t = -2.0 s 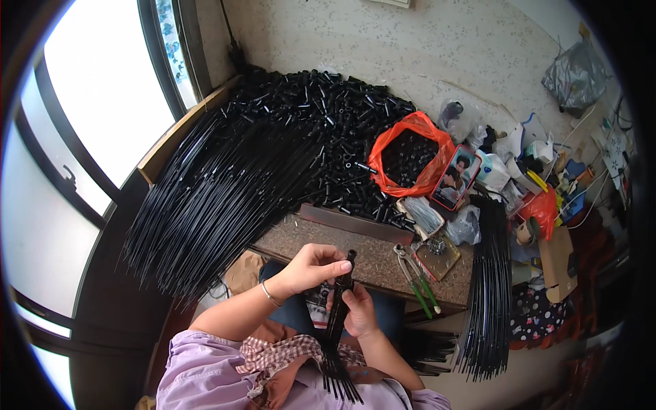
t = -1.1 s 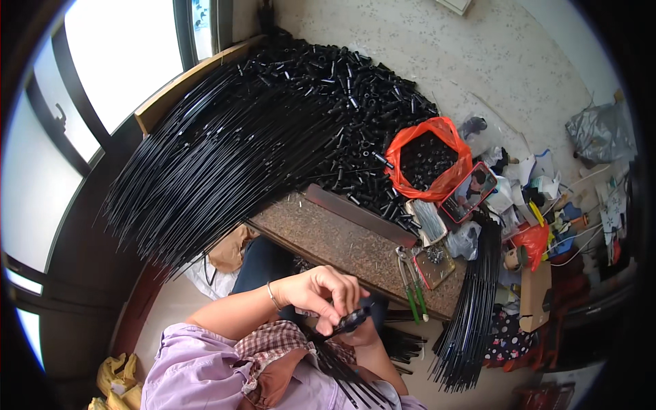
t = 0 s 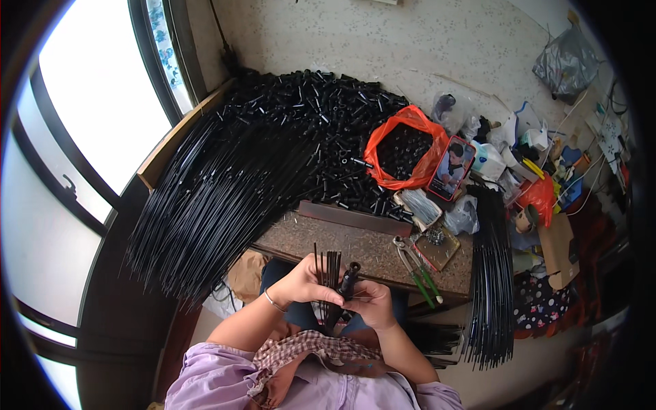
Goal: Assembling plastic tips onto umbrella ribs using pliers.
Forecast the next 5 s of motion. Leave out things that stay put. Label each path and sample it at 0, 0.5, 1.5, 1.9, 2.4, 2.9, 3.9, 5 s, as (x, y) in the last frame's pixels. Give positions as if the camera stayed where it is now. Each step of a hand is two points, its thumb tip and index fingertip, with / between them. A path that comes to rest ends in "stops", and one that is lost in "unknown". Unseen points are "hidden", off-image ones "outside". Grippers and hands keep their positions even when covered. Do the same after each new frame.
bundle of black umbrella ribs: (332, 299) (335, 286) (336, 278) (332, 273) (320, 255) (319, 234) (337, 242) (334, 237)
green-handled pliers: (416, 271) (416, 271) (416, 271) (416, 271) (414, 264) (398, 289) (378, 310) (374, 306)
left hand: (343, 302)/(342, 283) (344, 283)/(345, 268) (345, 284)/(348, 275) (348, 278)/(350, 270) (355, 267)/(348, 256) (355, 277)/(341, 193) (370, 297)/(366, 235) (369, 288)/(357, 240)
right hand: (344, 301)/(347, 289) (342, 284)/(351, 286) (339, 282)/(353, 274) (341, 275)/(353, 261) (413, 290)/(423, 271) (398, 317)/(409, 313) (380, 329)/(377, 317) (370, 326)/(354, 301)

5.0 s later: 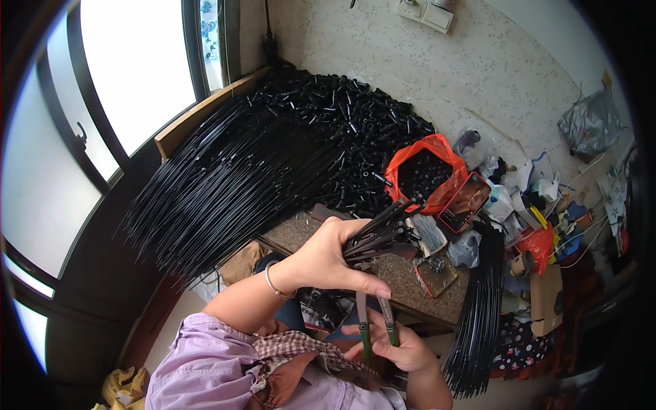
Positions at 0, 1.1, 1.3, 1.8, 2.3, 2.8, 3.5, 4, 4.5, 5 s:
bundle of black umbrella ribs: (362, 248) (326, 244) (339, 247) (316, 231) (337, 247) (343, 248) (339, 236) (346, 244) (350, 242) (360, 241)
green-handled pliers: (376, 320) (404, 285) (404, 293) (387, 307) (388, 293) (414, 286) (387, 291) (388, 294) (393, 290) (372, 309)
left hand: (387, 303)/(381, 255) (349, 261)/(346, 243) (347, 269)/(351, 252) (317, 231)/(336, 227) (356, 266)/(349, 243) (360, 252)/(361, 255) (364, 258)/(363, 242) (376, 296)/(372, 245) (378, 295)/(371, 246) (391, 286)/(373, 259)
right hand: (370, 338)/(358, 312) (393, 332)/(397, 307) (398, 333)/(407, 320) (396, 339)/(402, 330) (398, 328)/(404, 318) (428, 318)/(431, 310) (372, 328)/(375, 314) (395, 314)/(402, 300) (391, 310)/(405, 291) (367, 338)/(355, 313)

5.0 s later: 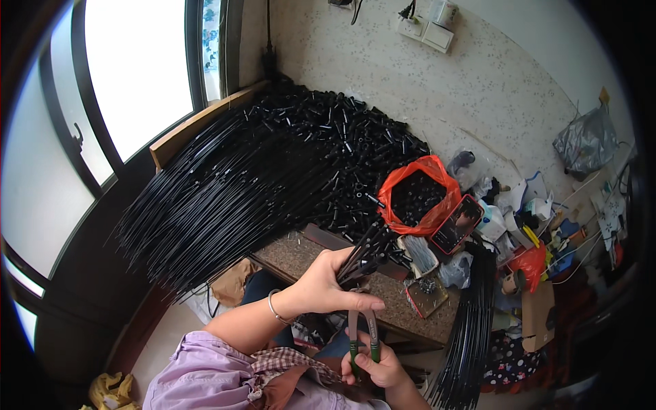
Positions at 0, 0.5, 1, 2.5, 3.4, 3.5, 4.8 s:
bundle of black umbrella ribs: (354, 266) (348, 269) (355, 275) (369, 315) (356, 283) (357, 282) (293, 283)
green-handled pliers: (363, 330) (417, 286) (414, 270) (439, 292) (380, 333) (379, 334) (397, 302)
left hand: (383, 311)/(366, 284) (379, 296)/(373, 265) (376, 300)/(374, 272) (391, 343)/(401, 306) (379, 307)/(365, 291) (380, 309)/(366, 291) (201, 198)/(219, 220)
right hand: (358, 358)/(346, 334) (401, 304)/(403, 306) (425, 286)/(427, 278) (381, 322)/(394, 308) (381, 350)/(386, 332) (377, 352)/(381, 335) (392, 321)/(411, 309)

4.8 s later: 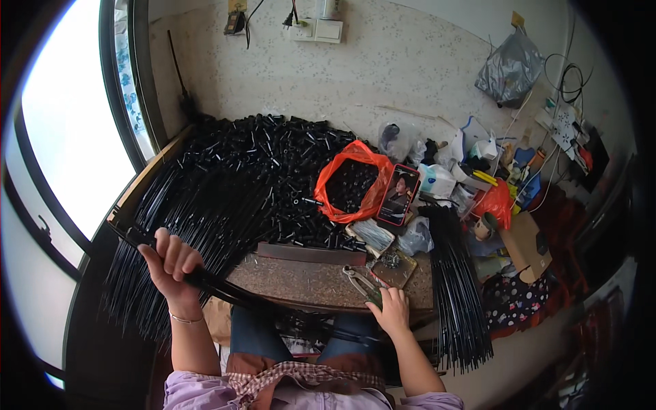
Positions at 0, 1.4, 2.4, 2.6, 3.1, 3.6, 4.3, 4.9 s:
bundle of black umbrella ribs: (241, 296) (322, 313) (336, 303) (316, 320) (293, 334) (312, 320) (314, 327) (317, 329)
black plastic umbrella tip: hidden hidden (367, 252) (339, 282) (316, 304) (332, 299) (345, 299) (323, 319)
left hand: (147, 247)/(167, 261) (345, 286)/(343, 284) (356, 250)/(365, 242) (328, 279)/(334, 272) (303, 302)/(311, 296) (317, 305)/(323, 296) (336, 310)/(332, 301) (306, 320)/(337, 319)
right hand: (369, 306)/(384, 290) (370, 290)/(365, 285) (373, 277)/(371, 270) (347, 294)/(349, 286) (325, 311)/(324, 299) (338, 309)/(329, 291) (345, 308)/(347, 289) (323, 331)/(334, 272)

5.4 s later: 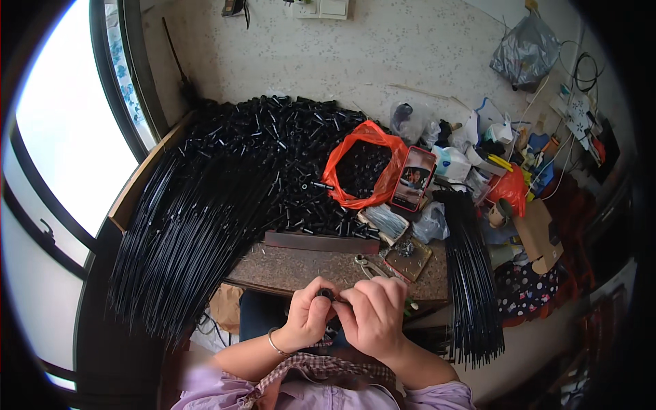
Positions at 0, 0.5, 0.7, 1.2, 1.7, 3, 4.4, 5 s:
bundle of black umbrella ribs: (326, 316) (311, 312) (308, 316) (279, 300) (292, 300) (303, 301) (318, 292) (333, 315)
green-handled pliers: (380, 278) (380, 280) (367, 290) (351, 302) (363, 305) (354, 324) (392, 233) (428, 228)
black plastic umbrella tip: (325, 296) (313, 303) (320, 291) (285, 275) (294, 280) (307, 281) (318, 283) (337, 304)
left hand: (325, 299)/(336, 298) (339, 315)/(336, 312) (323, 292)/(352, 272) (277, 261)/(311, 256) (321, 288)/(331, 276) (346, 305)/(338, 277) (351, 293)/(349, 273) (364, 315)/(364, 288)
right hand: (339, 304)/(349, 296) (390, 309)/(391, 291) (374, 317)/(371, 307) (373, 337)/(377, 326) (358, 338)/(363, 308) (360, 347)/(342, 334) (406, 252)/(409, 242) (402, 253)/(410, 247)

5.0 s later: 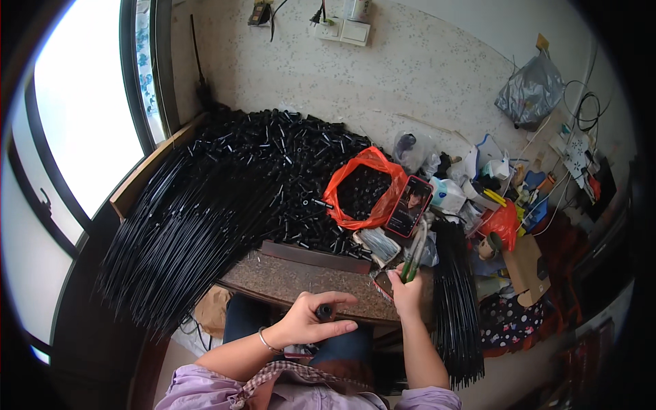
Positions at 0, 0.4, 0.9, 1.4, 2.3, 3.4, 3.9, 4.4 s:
bundle of black umbrella ribs: (320, 322) (317, 324) (315, 321) (278, 300) (285, 298) (258, 304) (305, 315) (466, 286)
green-handled pliers: (415, 252) (399, 289) (357, 346) (360, 299) (331, 326) (350, 289) (357, 295) (357, 295)
black plastic umbrella tip: (325, 312) (328, 314) (321, 312) (281, 288) (288, 284) (255, 295) (175, 223) hidden
left hand: (350, 324)/(351, 299) (359, 330)/(354, 287) (347, 322)/(339, 279) (317, 315)/(321, 265) (323, 298)/(318, 282) (283, 305)/(289, 287) (169, 234)/(212, 201) (291, 298)/(304, 276)
right hand: (388, 274)/(396, 269) (345, 319)/(359, 307) (330, 320)/(344, 316) (348, 334)/(344, 330) (338, 345)/(335, 331) (347, 306)/(363, 299) (342, 351)/(348, 311) (468, 310)/(478, 300)

